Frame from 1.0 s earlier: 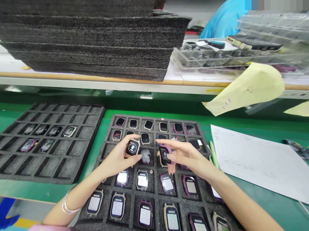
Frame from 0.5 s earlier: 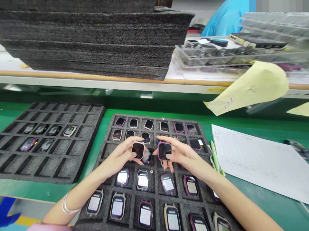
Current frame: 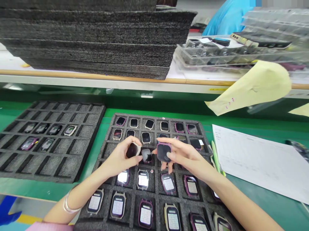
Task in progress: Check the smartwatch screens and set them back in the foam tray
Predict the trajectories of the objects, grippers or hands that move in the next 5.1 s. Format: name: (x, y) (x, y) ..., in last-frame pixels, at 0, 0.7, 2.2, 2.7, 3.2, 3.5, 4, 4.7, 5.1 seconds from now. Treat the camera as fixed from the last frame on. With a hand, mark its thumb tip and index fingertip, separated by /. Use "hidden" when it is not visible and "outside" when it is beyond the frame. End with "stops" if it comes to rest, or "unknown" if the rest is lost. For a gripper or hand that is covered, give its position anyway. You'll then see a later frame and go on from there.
silver smartwatch: (133, 150) (133, 151) (133, 151) (126, 144) (125, 145) (128, 147) (131, 149) (136, 149) (146, 148)
purple smartwatch: (164, 153) (166, 155) (167, 158) (166, 156) (165, 154) (165, 160) (168, 155) (170, 158) (169, 150)
left hand: (142, 157)/(141, 147) (138, 157)/(142, 147) (138, 157)/(144, 147) (141, 150)/(142, 138) (133, 151)/(138, 141) (134, 151)/(139, 141) (136, 153)/(142, 142) (146, 152)/(145, 134) (146, 144)/(151, 137)
right hand: (167, 153)/(157, 139) (166, 158)/(155, 145) (166, 161)/(156, 150) unknown

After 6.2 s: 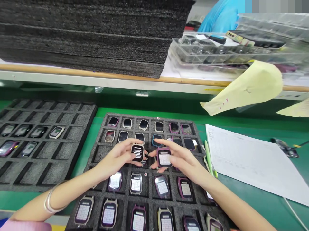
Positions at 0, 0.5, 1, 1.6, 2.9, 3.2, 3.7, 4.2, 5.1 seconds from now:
silver smartwatch: (137, 153) (134, 163) (124, 167) (107, 156) (98, 155) stops
purple smartwatch: (164, 158) (192, 171) (197, 166) hidden hidden hidden hidden hidden hidden
silver smartwatch: hidden hidden hidden (119, 156) (124, 157) (127, 147) (128, 150) (130, 151) (129, 156)
purple smartwatch: hidden (179, 162) (179, 162) (179, 161) (162, 151) (163, 150) (165, 160) (160, 156) (162, 163)
left hand: (138, 154)/(144, 143) (143, 158)/(144, 152) (134, 165)/(135, 153) (110, 159)/(116, 146) (132, 159)/(133, 147) (133, 136)/(137, 134) (139, 153)/(136, 148) (136, 154)/(138, 149) (135, 158)/(137, 156)
right hand: (166, 156)/(155, 140) (188, 178)/(180, 158) (196, 170)/(191, 156) (181, 163)/(179, 157) (164, 153)/(155, 134) (165, 153)/(156, 138) (173, 163)/(155, 146) (162, 159)/(152, 143) (163, 166)/(151, 151)

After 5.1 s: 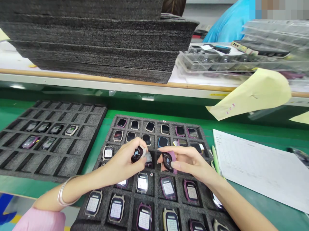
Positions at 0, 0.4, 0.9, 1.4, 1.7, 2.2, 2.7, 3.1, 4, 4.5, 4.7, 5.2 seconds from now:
silver smartwatch: (138, 154) (138, 153) (138, 153) (136, 154) (139, 151) (143, 151) (144, 154) (144, 155) (135, 154) (132, 157) hidden hidden
purple smartwatch: (168, 161) (169, 160) (169, 160) (172, 161) (167, 160) (168, 157) (169, 158) (168, 159) (171, 162) (175, 162) (174, 158) (178, 160)
purple smartwatch: (148, 159) (148, 159) (148, 159) (148, 159) (148, 159) (148, 159) (148, 159) (148, 159) (148, 159) (148, 159) (150, 159) (155, 159)
left hand: (143, 156)/(146, 154) (144, 156)/(146, 153) (141, 157)/(145, 154) (140, 157)/(145, 154) (147, 157)/(149, 148) (143, 150)/(151, 142) (148, 152)/(153, 145) (152, 153)/(152, 147) (138, 163)/(141, 146) (141, 158)/(138, 149) (148, 158)/(146, 158) (160, 155)/(158, 148)
right hand: (170, 164)/(158, 149) (171, 163)/(160, 147) (170, 162)/(159, 147) (173, 165)/(162, 148) (169, 159)/(157, 143) (167, 156)/(159, 139) (167, 156)/(158, 141) (167, 156)/(159, 138) (175, 162)/(166, 141) (179, 162)/(169, 150) (178, 155)/(169, 145) (183, 157)/(170, 145)

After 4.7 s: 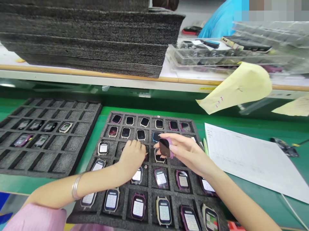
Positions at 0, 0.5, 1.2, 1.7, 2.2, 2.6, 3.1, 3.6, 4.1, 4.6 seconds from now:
purple smartwatch: (144, 151) (148, 149) (140, 141) (140, 144) (141, 146) (141, 146) (141, 146) (141, 145) (140, 148) (142, 143)
left hand: (143, 150)/(141, 151) (153, 146)/(152, 140) (143, 148)/(146, 141) (144, 149)/(146, 142) (144, 151)/(146, 146) (145, 151)/(148, 145) (145, 151)/(147, 146) (144, 150)/(146, 144) (143, 152)/(147, 147) (145, 140)/(149, 136)
right hand: (168, 144)/(160, 135) (173, 145)/(161, 135) (167, 144)/(159, 135) (163, 147)/(156, 136) (163, 151)/(156, 140) (163, 151)/(155, 141) (163, 152)/(156, 141) (163, 151)/(156, 140) (166, 152)/(158, 142) (165, 140)/(157, 132)

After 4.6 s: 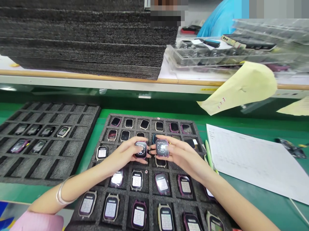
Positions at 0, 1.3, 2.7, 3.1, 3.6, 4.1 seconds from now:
purple smartwatch: (162, 148) (169, 156) hidden (175, 165) stops
purple smartwatch: (141, 150) (142, 154) (137, 155) stops
silver smartwatch: (161, 162) (161, 162) (167, 164) (158, 144) (160, 149) (157, 153)
silver smartwatch: (112, 135) (112, 135) (111, 135) (109, 132) (123, 135) (129, 143)
left hand: (144, 145)/(148, 140) (148, 155)/(152, 144) (115, 131)/(113, 130) (117, 129)/(116, 130) (140, 137)/(139, 128) (139, 148)/(142, 137)
right hand: (165, 145)/(156, 136) (167, 165)/(160, 142) (160, 157)/(159, 158) (162, 137)/(154, 129) (164, 144)/(153, 135) (164, 154)/(151, 138)

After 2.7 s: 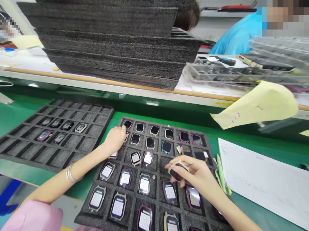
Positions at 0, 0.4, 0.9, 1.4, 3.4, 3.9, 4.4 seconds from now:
silver smartwatch: (179, 171) (172, 150) (175, 154) (172, 158) hidden (172, 158) (171, 159)
silver smartwatch: (125, 137) (125, 134) (144, 137) (147, 145) (147, 141) (146, 148) (148, 152)
left hand: (126, 133)/(125, 133) (130, 131)/(128, 132) (154, 142)/(152, 133) (152, 152)/(154, 142) (154, 153)/(155, 138) (151, 154)/(155, 144) (156, 163)/(157, 147)
right hand: (171, 164)/(169, 165) (176, 144)/(167, 136) (178, 151)/(167, 141) (178, 159)/(166, 144) unknown

